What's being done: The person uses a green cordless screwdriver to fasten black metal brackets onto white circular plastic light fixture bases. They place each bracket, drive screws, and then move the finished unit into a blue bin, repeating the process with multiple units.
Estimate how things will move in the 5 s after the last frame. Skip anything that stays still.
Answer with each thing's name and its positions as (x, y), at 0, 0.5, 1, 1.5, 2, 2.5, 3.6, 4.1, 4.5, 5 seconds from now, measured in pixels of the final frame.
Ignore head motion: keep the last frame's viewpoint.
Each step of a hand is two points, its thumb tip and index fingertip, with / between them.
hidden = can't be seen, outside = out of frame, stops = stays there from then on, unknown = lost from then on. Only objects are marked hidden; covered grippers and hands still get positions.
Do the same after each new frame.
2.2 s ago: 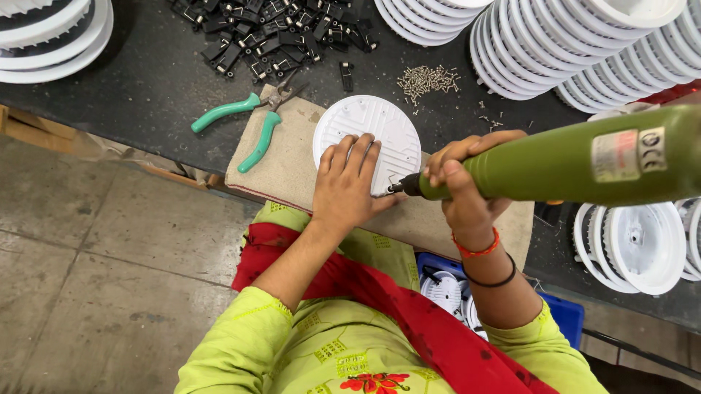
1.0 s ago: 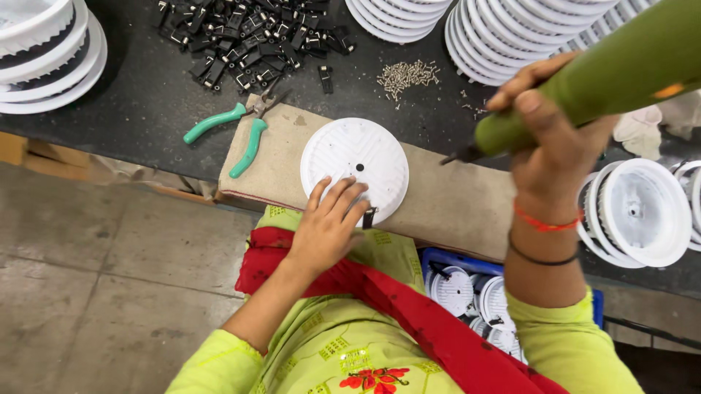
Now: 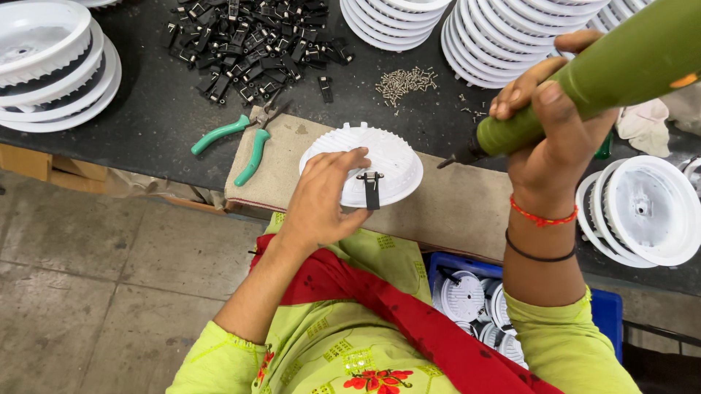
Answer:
green electric screwdriver: (608, 74) outside outside outside outside hidden hidden hidden hidden hidden
white round fixture base: (361, 166) (344, 193) (628, 217) (640, 210) (651, 204) (681, 231) (605, 352) (455, 333) (472, 312) (474, 302)
white round fixture base: (651, 210) (651, 210) hidden hidden hidden (652, 239) (614, 335) (449, 331) hidden hidden
left hand: (366, 208)/(363, 149) (315, 185)/(302, 160) (345, 197)/(348, 184) (314, 149)/(312, 139) (494, 199)/(494, 197) (632, 167)/(607, 183) (554, 300)/(553, 294) (495, 288)/(507, 282) (486, 241)/(492, 224) (460, 243)/(468, 218)
right hand: (549, 86)/(557, 55) (422, 190)/(446, 151) (678, 246)/(686, 238) (680, 228)/(695, 219) (598, 244)/(650, 233) (626, 256)/(663, 257) outside/(639, 368) (466, 342)/(461, 334) (477, 318)/(473, 310) (476, 306)/(474, 299)

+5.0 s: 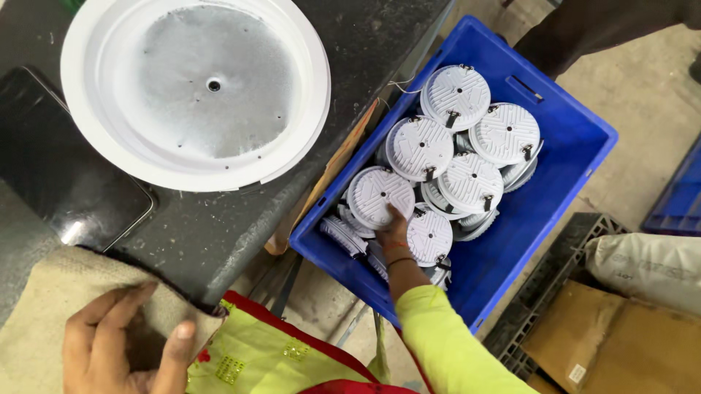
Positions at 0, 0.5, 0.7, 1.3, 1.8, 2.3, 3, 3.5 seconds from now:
white round fixture base: (199, 79) (199, 79) (199, 79) (208, 75) (405, 217) (414, 275) (441, 238) (435, 241)
white round fixture base: hidden hidden hidden (229, 111) (311, 243) (402, 281) (419, 242) hidden
left hand: (188, 320)/(145, 296) (189, 313)/(150, 288) (183, 293)/(149, 279) (196, 128)/(192, 129) (251, 253)/(240, 225) (351, 293)/(344, 275) (280, 325)/(286, 311) (282, 328)/(291, 314)
right hand: (386, 197)/(384, 188) (404, 197)/(391, 208) (405, 196)/(409, 200) (206, 171)/(201, 135) (510, 191)/(475, 170) (439, 269)/(423, 258) (448, 240)/(426, 237) (430, 250)/(433, 246)

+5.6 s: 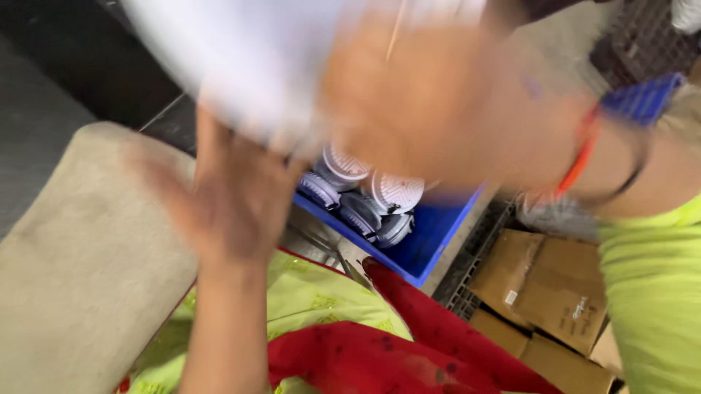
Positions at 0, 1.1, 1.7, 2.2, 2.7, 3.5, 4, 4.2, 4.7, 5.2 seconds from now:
white round fixture base: hidden (355, 214) (346, 214) (327, 180) (321, 176) (344, 194) (365, 213) (363, 211) (359, 211) (354, 211)
white round fixture base: hidden (303, 259) (336, 211) (319, 185) (315, 183) (338, 201) (358, 219) (356, 216) (352, 217) (348, 218)
white round fixture base: (319, 189) (319, 189) (319, 189) (319, 189) (319, 189) (319, 189) (319, 189) (319, 189) (312, 182) (328, 178)
left hand: (144, 154)/(231, 66) (257, 256)/(271, 227) (314, 223)/(294, 198) (306, 216)/(287, 200) (303, 217)/(290, 202) (300, 217)/(290, 201) (298, 218)/(290, 202) (296, 222)/(288, 204) (299, 218)/(290, 204) (302, 216)/(294, 202)

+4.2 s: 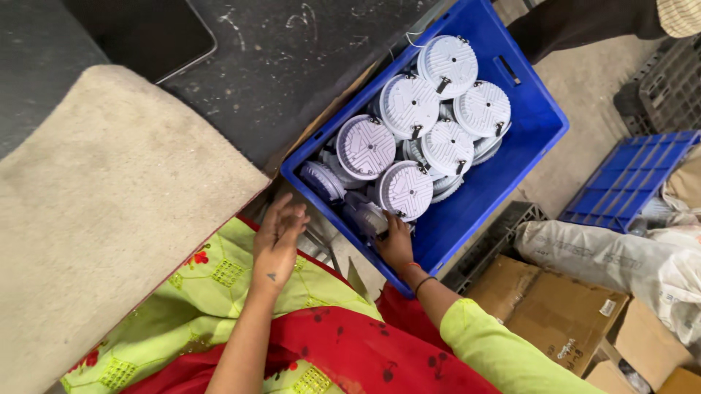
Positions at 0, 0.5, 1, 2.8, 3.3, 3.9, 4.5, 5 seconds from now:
white round fixture base: (322, 181) (317, 176) (334, 174) stops
white round fixture base: hidden hidden hidden hidden hidden (446, 175) (376, 226) (379, 222)
white round fixture base: hidden hidden hidden outside (422, 16) (429, 183) (372, 232) hidden
left hand: (297, 218)/(291, 197) (300, 215)/(293, 198) (304, 213)/(297, 196) (313, 201)/(310, 187) (310, 194)/(309, 182) (304, 208)/(306, 198) (308, 210)/(306, 198) (322, 248)/(319, 237)
right hand: (372, 234)/(382, 202) (317, 190)/(322, 152) (329, 164)/(336, 132) unknown

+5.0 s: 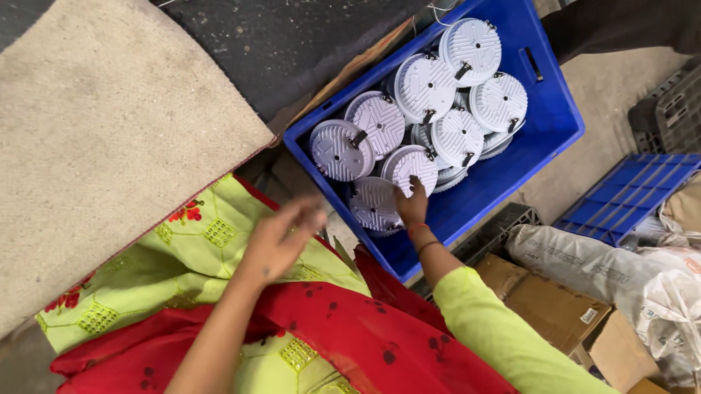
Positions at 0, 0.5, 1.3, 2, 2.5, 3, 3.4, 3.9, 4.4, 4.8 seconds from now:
left hand: (319, 222)/(316, 211) (200, 361)/(207, 346) (167, 247)/(162, 243) outside outside outside outside (22, 188)/outside (25, 194)/outside (21, 189)/outside
right hand: (390, 177)/(410, 165) (298, 207)/(298, 198) (191, 291)/(188, 278) (94, 44)/(102, 29) (113, 39)/(121, 39) outside unknown

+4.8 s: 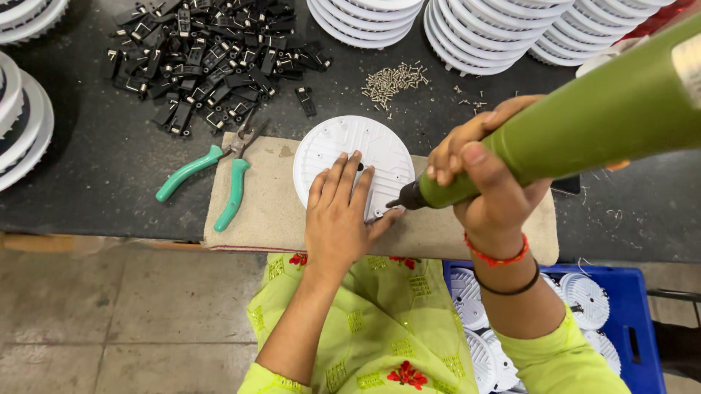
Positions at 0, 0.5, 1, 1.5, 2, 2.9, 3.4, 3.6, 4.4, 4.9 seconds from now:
green electric screwdriver: (580, 126) (544, 118) (613, 48) (570, 8) stops
black metal spring bracket: hidden hidden hidden hidden (383, 224) (406, 230) (403, 227) (396, 263) (389, 214) (387, 217)
left hand: (398, 210)/(367, 168) (393, 217)/(371, 171) (249, 102)/(241, 92) (237, 68)/(233, 52) (375, 236)/(371, 230) (398, 235)/(398, 228) (384, 225)/(393, 235) (382, 256)/(390, 266) (377, 211)/(368, 197) (385, 214)/(376, 213)
right hand: (469, 148)/(490, 129) (433, 158)/(455, 132) (452, 167)/(453, 150) (406, 204)/(410, 204) (399, 228)/(389, 214) (422, 236)/(418, 227) (416, 239)/(407, 236) (412, 263)/(410, 264) (380, 233)/(400, 230) (396, 202)/(391, 195)

